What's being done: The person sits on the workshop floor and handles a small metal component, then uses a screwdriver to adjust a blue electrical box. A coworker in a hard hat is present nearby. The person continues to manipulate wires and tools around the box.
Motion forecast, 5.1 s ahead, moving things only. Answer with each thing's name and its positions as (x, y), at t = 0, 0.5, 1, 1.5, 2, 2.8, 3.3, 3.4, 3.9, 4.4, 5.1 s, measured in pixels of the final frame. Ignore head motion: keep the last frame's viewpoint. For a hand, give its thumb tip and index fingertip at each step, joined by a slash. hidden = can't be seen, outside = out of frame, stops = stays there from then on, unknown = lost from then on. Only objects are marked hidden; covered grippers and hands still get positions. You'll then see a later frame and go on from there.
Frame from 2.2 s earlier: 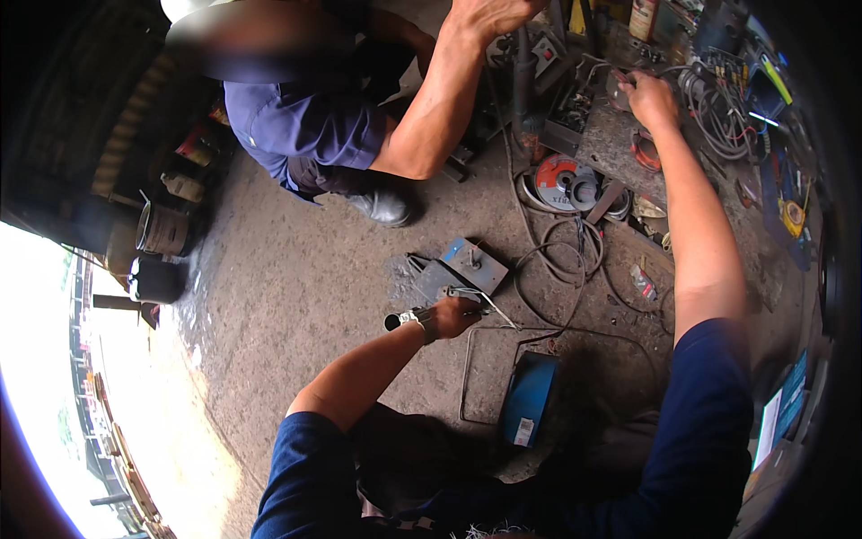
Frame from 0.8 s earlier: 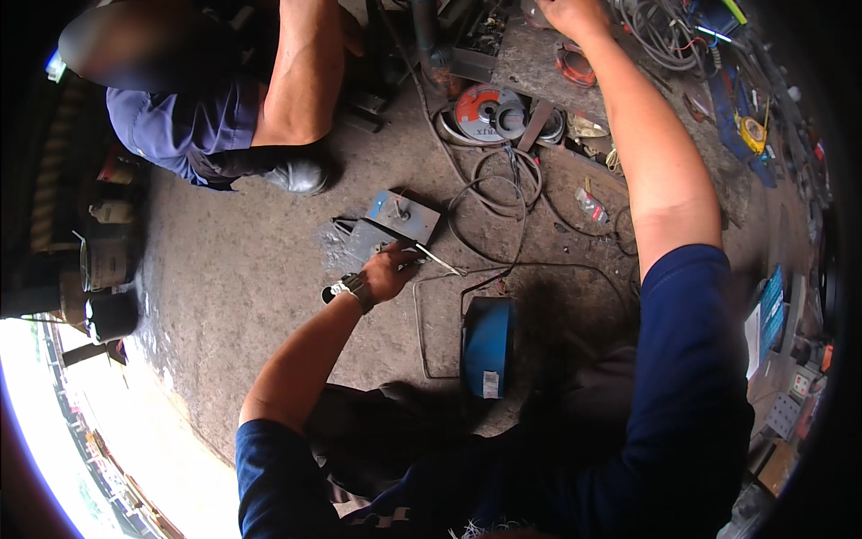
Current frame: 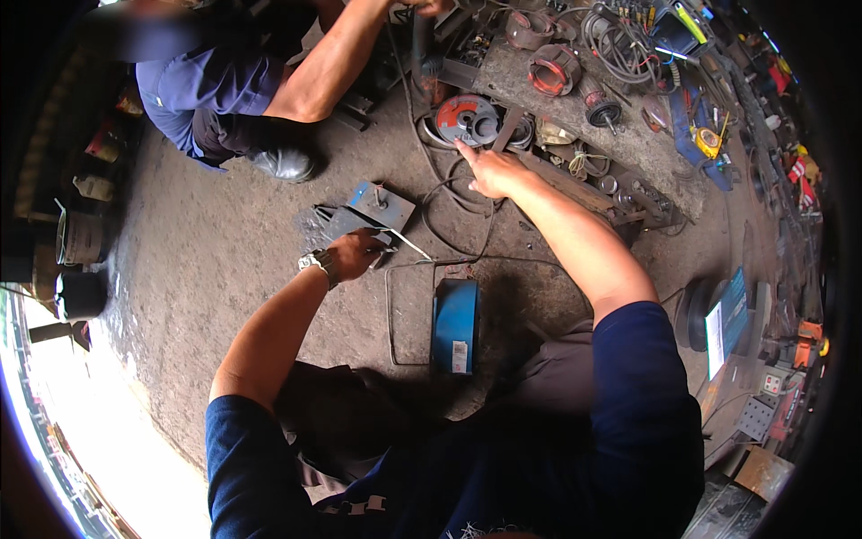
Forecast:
right hand: (472, 177)/(462, 136) (492, 174)/(479, 137) (499, 175)/(481, 139) (491, 172)/(479, 135) (487, 166)/(462, 138) (508, 159)/(485, 129) (589, 118)/(626, 86) (583, 120)/(622, 90) (582, 119)/(617, 96) (577, 111)/(616, 105) (577, 119)/(620, 97)

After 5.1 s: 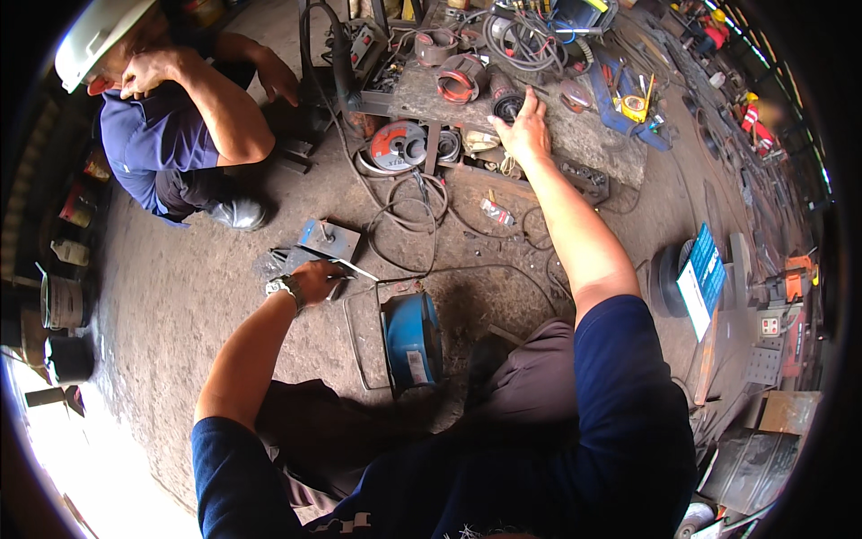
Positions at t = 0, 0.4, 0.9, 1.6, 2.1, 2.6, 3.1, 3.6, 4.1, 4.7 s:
left hand: (339, 282)/(344, 275) (336, 282)/(341, 276) (338, 283)/(340, 275) (338, 282)/(335, 276) (334, 283)/(334, 280) (334, 288)/(331, 284) (332, 291)/(330, 287) (334, 287)/(333, 283) (333, 285)/(332, 280) (328, 285)/(326, 278)
right hand: (491, 120)/(529, 87) (492, 126)/(526, 89) (501, 123)/(520, 83) (468, 161)/(460, 144) (504, 110)/(522, 80) (499, 117)/(521, 81) (489, 117)/(516, 84) (498, 124)/(521, 88) stops

